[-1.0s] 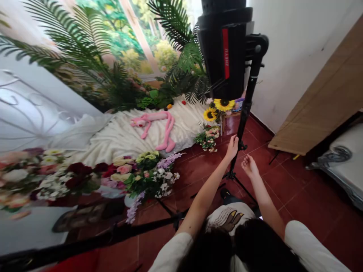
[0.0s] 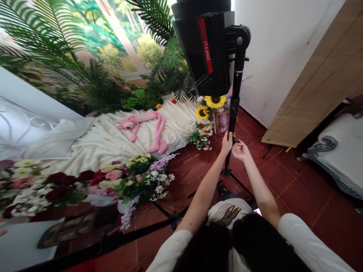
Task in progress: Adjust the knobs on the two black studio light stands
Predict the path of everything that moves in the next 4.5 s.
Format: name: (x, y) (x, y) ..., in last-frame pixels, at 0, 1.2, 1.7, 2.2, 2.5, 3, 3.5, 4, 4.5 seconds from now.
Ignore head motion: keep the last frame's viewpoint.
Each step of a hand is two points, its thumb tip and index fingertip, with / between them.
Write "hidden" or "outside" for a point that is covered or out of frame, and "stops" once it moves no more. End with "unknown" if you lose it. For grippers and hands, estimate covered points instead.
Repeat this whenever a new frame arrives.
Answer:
black light stand with red-labelled studio light: (235, 103) (235, 102) (234, 105) (232, 120) (231, 126) (232, 128) stops
right hand: (237, 141)/(241, 144) (231, 123)/(242, 111) (226, 111)/(232, 100) (225, 124)/(231, 116) (225, 131)/(231, 126) (235, 143)/(236, 139) (235, 150)/(233, 146) (241, 142)/(236, 141) (238, 151)/(233, 148)

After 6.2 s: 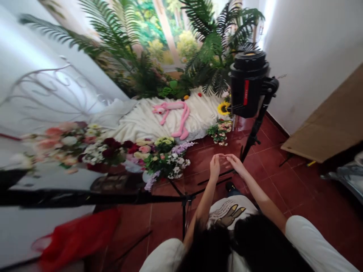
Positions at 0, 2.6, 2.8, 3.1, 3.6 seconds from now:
black light stand with round reflector lamp: (133, 197) (87, 178) (89, 179) (84, 181) (92, 179)
right hand: (226, 157)/(224, 157) (135, 185)/(149, 190) (127, 184)/(148, 186) unknown

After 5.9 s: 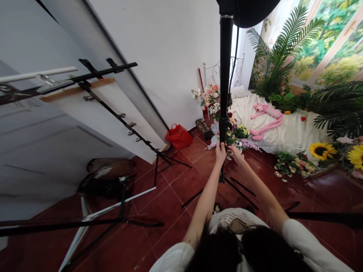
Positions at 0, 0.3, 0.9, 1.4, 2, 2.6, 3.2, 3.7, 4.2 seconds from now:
black light stand with round reflector lamp: (223, 123) (223, 123) (223, 124) (223, 134) stops
right hand: (229, 146)/(228, 146) (226, 138)/(229, 129) (215, 124)/(221, 117) (216, 141)/(218, 134) (223, 149)/(224, 141) (229, 145)/(226, 143) (226, 140)/(228, 141) (229, 142)/(229, 141) (227, 139)/(229, 140)

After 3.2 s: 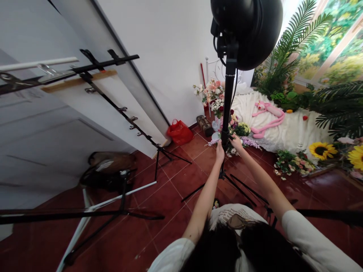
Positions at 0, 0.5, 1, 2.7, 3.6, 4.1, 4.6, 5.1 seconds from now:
black light stand with red-labelled studio light: (348, 217) (348, 217) (348, 217) (348, 217) (348, 217) (348, 217) (348, 217) outside
black light stand with round reflector lamp: (225, 133) (225, 133) (225, 134) (225, 133) (225, 134) (225, 142) stops
left hand: (219, 140)/(225, 139) (219, 140)/(224, 139) (221, 144)/(224, 139) (227, 150)/(224, 143) (225, 152)/(223, 146) (242, 172)/(241, 169) (306, 189)/(306, 190) outside
right hand: (227, 137)/(229, 138) (230, 139)/(230, 138) (228, 135)/(230, 137) (228, 137)/(229, 139) (244, 155)/(244, 155) (286, 184)/(286, 183) (341, 225)/(334, 223) outside/(358, 231)

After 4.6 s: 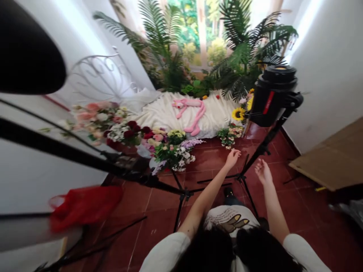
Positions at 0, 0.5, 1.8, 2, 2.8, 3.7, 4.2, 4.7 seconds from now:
black light stand with red-labelled studio light: (271, 134) (270, 135) (271, 135) (273, 132) (289, 110) (287, 113) stops
left hand: (239, 152)/(239, 152) (269, 148)/(266, 143) unknown
right hand: (261, 159)/(259, 160) (271, 148)/(267, 156) (259, 137)/(263, 140) (260, 136)/(265, 138) (271, 114)/(276, 117) (268, 161)/(264, 160) (267, 159)/(263, 156) (266, 159)/(261, 157)

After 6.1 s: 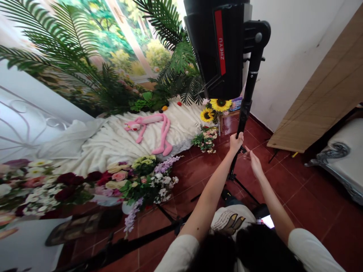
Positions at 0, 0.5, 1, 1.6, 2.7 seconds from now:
right hand: (251, 151)/(244, 146) (245, 157)/(240, 156) (247, 154)/(241, 152) (242, 150)/(247, 148) (244, 145)/(247, 147)

